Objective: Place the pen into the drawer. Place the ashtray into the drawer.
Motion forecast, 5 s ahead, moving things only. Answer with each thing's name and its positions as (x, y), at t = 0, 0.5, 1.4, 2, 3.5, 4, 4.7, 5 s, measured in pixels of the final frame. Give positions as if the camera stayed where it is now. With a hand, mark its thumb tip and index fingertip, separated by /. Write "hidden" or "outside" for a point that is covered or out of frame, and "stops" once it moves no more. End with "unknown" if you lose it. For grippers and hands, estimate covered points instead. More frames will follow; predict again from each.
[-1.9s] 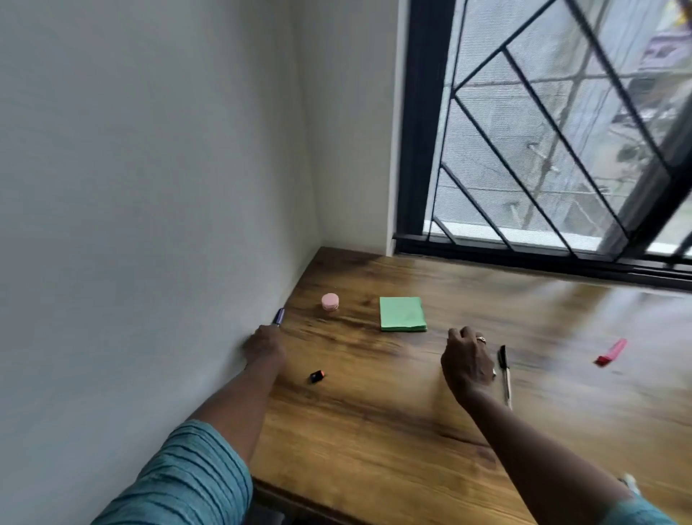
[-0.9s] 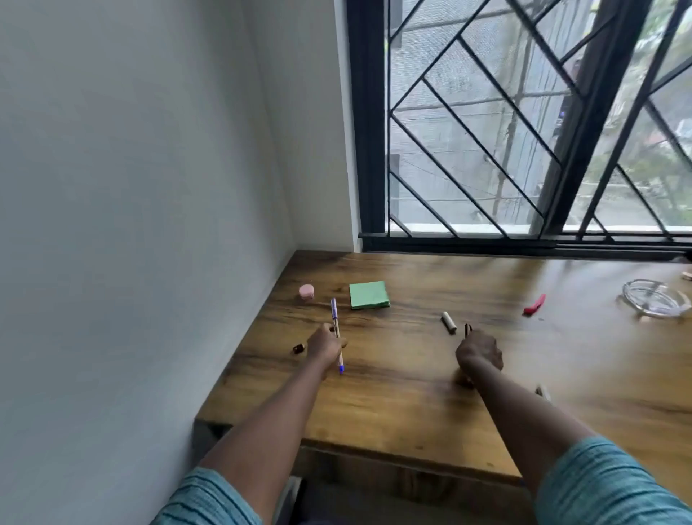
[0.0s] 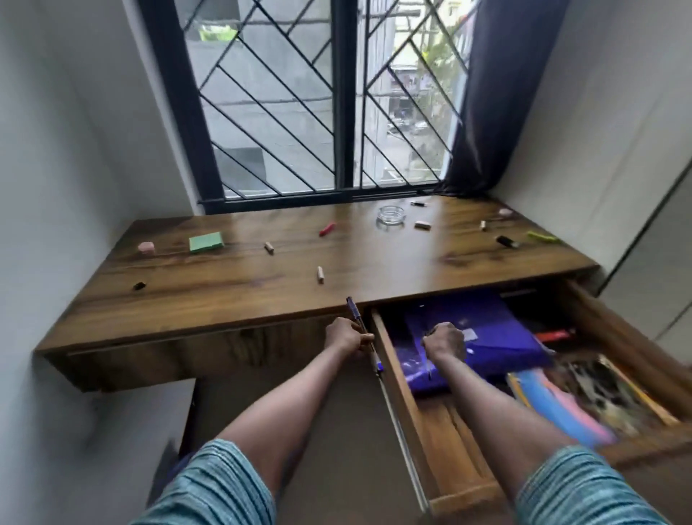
blue-capped pen: (365, 337) (456, 412) (441, 412) (455, 413) (441, 346) hidden hidden hidden
black-capped pen: (426, 329) (517, 408) (524, 399) (533, 407) (493, 335) hidden hidden hidden
wooden drawer with folder and books: (530, 390) (530, 390) (530, 390) (530, 390) (508, 345) (485, 320) (485, 301) (479, 301)
left hand: (372, 338)/(368, 341) (463, 416)/(452, 415) (445, 422)/(453, 435) (460, 427)/(456, 437) (482, 365)/(484, 364) (438, 308)/(433, 317) (427, 284)/(427, 295) (435, 283)/(449, 298)
right hand: (431, 338)/(431, 339) (500, 403)/(500, 404) (500, 416)/(495, 423) (544, 411)/(533, 416) (562, 342)/(553, 344) (543, 294)/(536, 300) (529, 256)/(519, 274) (517, 264)/(513, 280)

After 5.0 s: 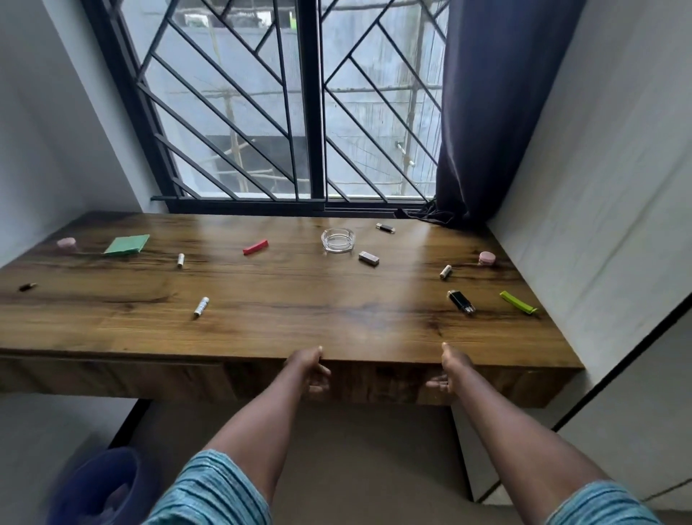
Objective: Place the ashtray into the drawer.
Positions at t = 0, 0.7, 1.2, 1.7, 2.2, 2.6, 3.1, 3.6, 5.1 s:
white battery: (181, 260) (181, 260) (181, 260) (181, 260) (181, 260) (181, 260) (181, 260) (181, 260) (282, 223)
left hand: (320, 350)/(330, 373) (341, 275)/(346, 285) (341, 253)/(347, 263) (233, 272)/(229, 275) (218, 267)/(214, 272) (319, 222)/(318, 226) (327, 229)/(323, 229) (306, 229)/(312, 235) (256, 237)/(260, 236)
right hand: (444, 343)/(444, 362) (450, 270)/(446, 272) (443, 257)/(441, 266) (366, 242)/(365, 242) (326, 229)/(326, 230) (347, 226)/(349, 222) (342, 235)/(342, 237) (336, 224)/(331, 226) (276, 226)/(282, 231)

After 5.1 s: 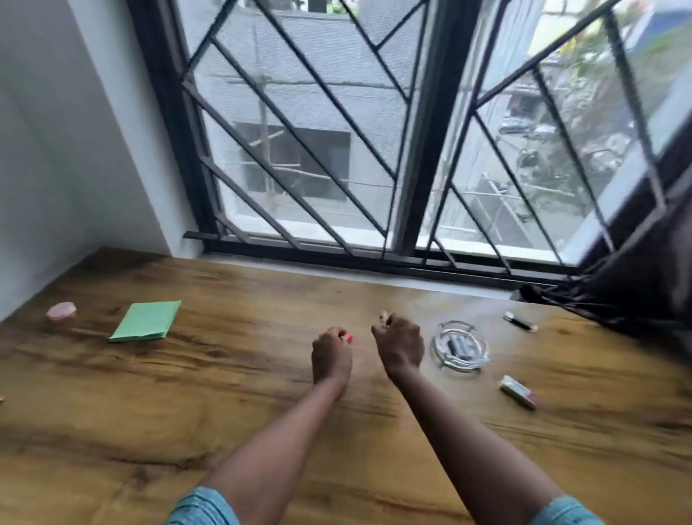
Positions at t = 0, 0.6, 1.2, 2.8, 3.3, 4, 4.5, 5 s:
left hand: (342, 337)/(346, 332) (422, 346)/(426, 334) (386, 369)/(390, 357) outside outside outside outside outside
right hand: (377, 325)/(382, 331) (483, 339)/(473, 340) (471, 356)/(460, 354) outside outside outside outside outside

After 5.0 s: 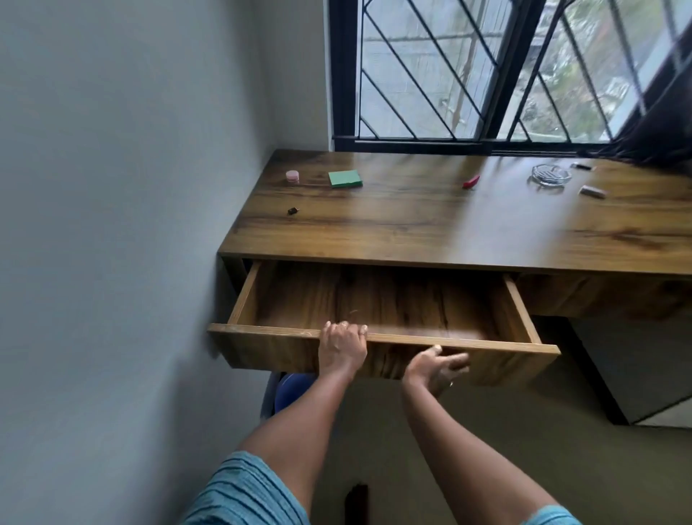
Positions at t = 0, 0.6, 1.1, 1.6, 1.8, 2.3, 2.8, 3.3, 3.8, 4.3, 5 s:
empty wooden drawer: (381, 325) (378, 345) (380, 369) (378, 382) (357, 376) stops
left hand: (363, 323)/(358, 325) (360, 364)/(357, 365) (357, 420)/(353, 422) (357, 460)/(349, 472) (358, 460)/(350, 463) (460, 404)/(451, 414) (578, 317)/(562, 322) (636, 281)/(616, 282) (596, 221)/(577, 213) (538, 179)/(530, 173) (545, 181)/(544, 178)
right hand: (439, 347)/(464, 357) (389, 377)/(394, 378) (393, 436)/(398, 425) (386, 506)/(399, 483) (399, 504)/(408, 489) (489, 437)/(492, 440) (613, 355)/(603, 352) (659, 302)/(645, 292) (625, 233)/(617, 218) (554, 186)/(564, 160) (549, 192)/(548, 163)

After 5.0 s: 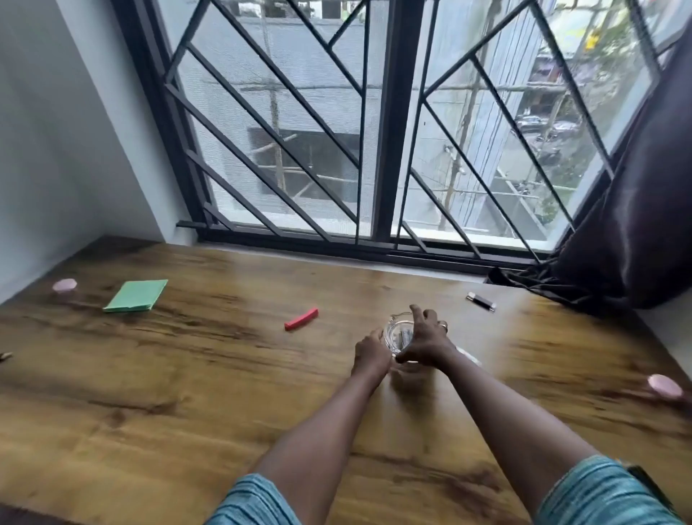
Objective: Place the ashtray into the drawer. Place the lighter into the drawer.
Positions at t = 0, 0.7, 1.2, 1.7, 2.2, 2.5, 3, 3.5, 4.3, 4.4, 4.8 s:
glass ashtray: (405, 336) outside outside outside outside outside outside stops
wide black lighter: (651, 485) (651, 485) (651, 485) (651, 485) (651, 485) (651, 485) (651, 485) (651, 485) (598, 426) (586, 399) (560, 337)
left hand: (384, 346)/(393, 334) outside outside outside outside outside outside outside (479, 346)/(475, 335) (480, 326)/(482, 316) (480, 299)/(485, 290)
right hand: (395, 360)/(412, 306) outside/(288, 517) outside outside outside outside outside outside (616, 427)/(612, 413) (600, 396)/(598, 388) (565, 338)/(564, 328)

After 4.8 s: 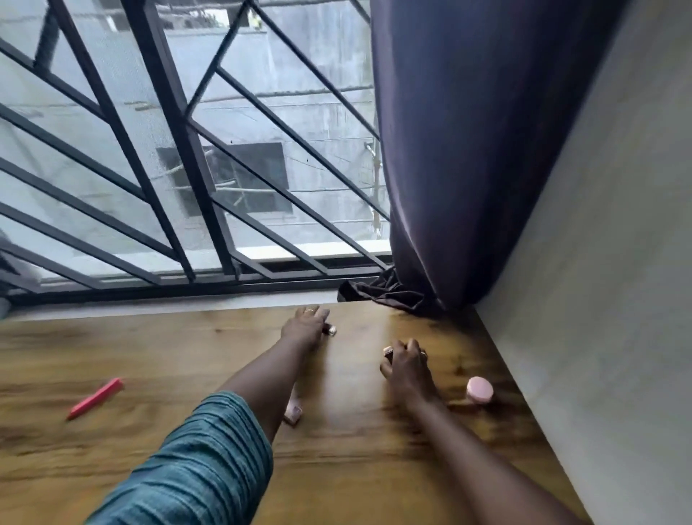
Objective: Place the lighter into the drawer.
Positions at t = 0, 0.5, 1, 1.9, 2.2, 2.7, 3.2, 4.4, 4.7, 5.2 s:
slim black and silver lighter: (325, 328) (302, 349) (174, 503) hidden hidden hidden hidden hidden hidden hidden
wide black lighter: (390, 354) (370, 378) outside hidden hidden hidden hidden hidden hidden hidden
left hand: (315, 327)/(326, 312) (297, 349)/(293, 346) (178, 501)/(182, 476) unknown
right hand: (387, 358)/(391, 345) (367, 381)/(373, 369) outside/(280, 518) unknown

